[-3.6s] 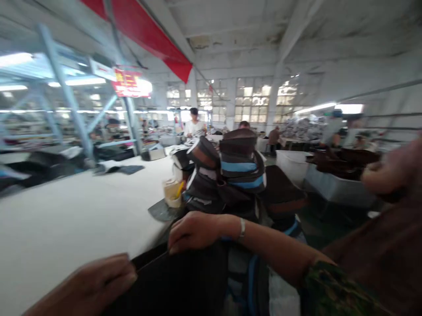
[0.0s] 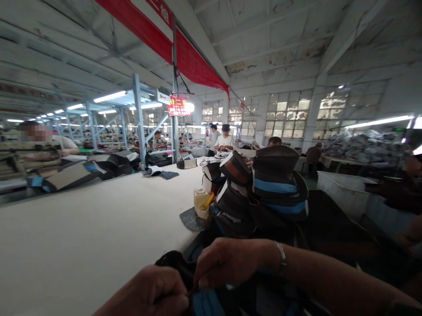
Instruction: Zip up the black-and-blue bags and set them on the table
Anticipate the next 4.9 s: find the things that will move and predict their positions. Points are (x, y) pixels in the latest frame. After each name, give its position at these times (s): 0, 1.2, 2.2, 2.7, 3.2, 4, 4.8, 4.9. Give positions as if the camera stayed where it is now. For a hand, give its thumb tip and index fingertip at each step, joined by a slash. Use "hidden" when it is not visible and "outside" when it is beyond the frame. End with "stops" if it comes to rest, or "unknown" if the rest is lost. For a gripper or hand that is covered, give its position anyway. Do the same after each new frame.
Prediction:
black bag with blue zipper stripe: (198, 297) outside outside outside outside outside outside outside
right hand: (202, 297)/(201, 296) (201, 287)/(209, 296) outside unknown

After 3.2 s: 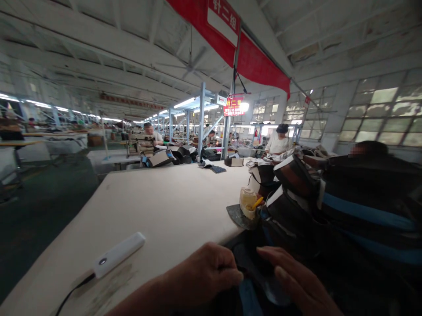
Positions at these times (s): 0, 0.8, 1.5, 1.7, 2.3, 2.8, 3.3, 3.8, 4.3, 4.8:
black bag with blue zipper stripe: (241, 294) (234, 290) (227, 296) (227, 297) (230, 300) (238, 296) (239, 296) (235, 285) (234, 288) (237, 292)
left hand: (242, 282)/(228, 288) (219, 278)/(228, 286) (220, 288)/(216, 294) (221, 292)/(217, 294) (224, 292)/(222, 294) (229, 278)/(221, 286) (238, 288)/(217, 289) (220, 291)/(224, 293) (222, 290)/(221, 289) (227, 279)/(231, 283)
right hand: (272, 273)/(255, 255) (236, 280)/(240, 286) (236, 286)/(234, 285) (236, 294)/(234, 289) (239, 297)/(234, 288) (248, 271)/(250, 277) (251, 272)/(255, 281) (250, 273)/(252, 280) (243, 281)/(254, 284) (253, 274)/(260, 280)

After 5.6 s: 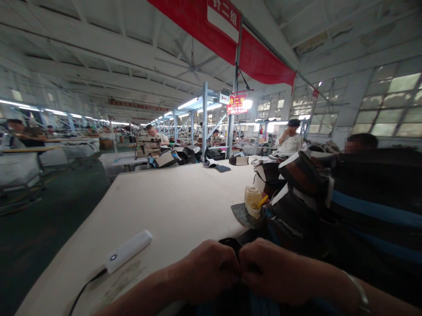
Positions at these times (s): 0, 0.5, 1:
left hand: (233, 285)/(240, 287) (230, 295)/(238, 293) (231, 290)/(245, 302)
right hand: (252, 281)/(256, 283) (255, 294)/(252, 293) (250, 288)/(259, 293)

